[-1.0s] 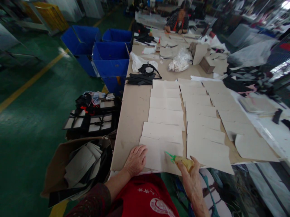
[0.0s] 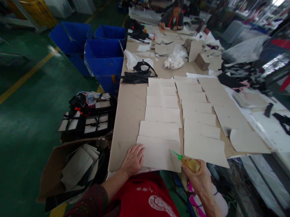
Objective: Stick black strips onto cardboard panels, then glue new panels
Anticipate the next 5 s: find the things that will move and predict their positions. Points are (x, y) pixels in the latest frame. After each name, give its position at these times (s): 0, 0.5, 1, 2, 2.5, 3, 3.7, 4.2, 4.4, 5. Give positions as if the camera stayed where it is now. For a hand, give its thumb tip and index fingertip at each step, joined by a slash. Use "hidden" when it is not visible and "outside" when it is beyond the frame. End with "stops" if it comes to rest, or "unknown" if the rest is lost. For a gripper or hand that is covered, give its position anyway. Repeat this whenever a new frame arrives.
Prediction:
glue bottle with green nozzle: (190, 164) (188, 167) (187, 168) (171, 163) (163, 161) (157, 157) (157, 156) (161, 141) (159, 139) (159, 137)
left hand: (142, 156)/(146, 150) (142, 156)/(146, 149) (142, 156)/(146, 149) (142, 156)/(146, 150) (139, 148)/(144, 141) (138, 148)/(143, 141) (137, 147)/(143, 141) (140, 135)/(145, 130) stops

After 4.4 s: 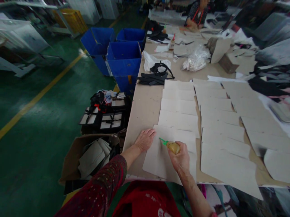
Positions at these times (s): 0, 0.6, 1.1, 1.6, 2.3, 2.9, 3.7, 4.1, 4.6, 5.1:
glue bottle with green nozzle: (173, 147) (174, 146) (203, 151) (202, 154) (205, 146) (203, 130) (187, 127) (177, 124) (179, 123) (191, 116)
left hand: (153, 138)/(158, 134) (153, 139)/(157, 134) (152, 135)/(156, 131) (157, 128)/(160, 125) (157, 127)/(160, 124) (155, 128)/(161, 123) (156, 126)/(160, 121) (159, 121)/(164, 117) (159, 121)/(164, 117) (159, 119)/(163, 114)
right hand: (170, 148)/(175, 144) (172, 146)/(175, 141) (196, 149)/(203, 147) (198, 154)/(204, 151) (200, 144)/(207, 144) (200, 130)/(206, 128) (184, 126)/(189, 124) (175, 125)/(178, 120) (178, 123)/(180, 120) (186, 116)/(192, 115)

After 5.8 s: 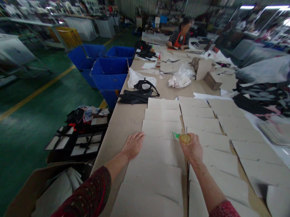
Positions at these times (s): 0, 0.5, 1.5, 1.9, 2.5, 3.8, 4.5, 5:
glue bottle with green nozzle: (184, 139) (186, 138) (161, 133) (159, 133) (187, 123) hidden (162, 116) (173, 112)
left hand: (142, 142)/(146, 136) (142, 142)/(146, 136) (142, 143)/(146, 137) (142, 143)/(146, 137) (144, 132)/(147, 125) stops
right hand: (182, 138)/(187, 135) (183, 138)/(187, 136) (160, 134)/(162, 130) (157, 135)/(161, 130) (182, 123)/(189, 121) unknown

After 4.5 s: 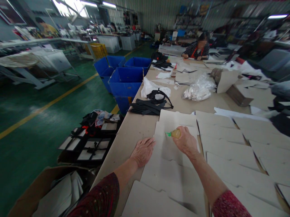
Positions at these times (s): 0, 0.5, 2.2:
glue bottle with green nozzle: (176, 134) (190, 130) hidden
right hand: (175, 136)/(177, 131) (184, 129)/(191, 128) unknown

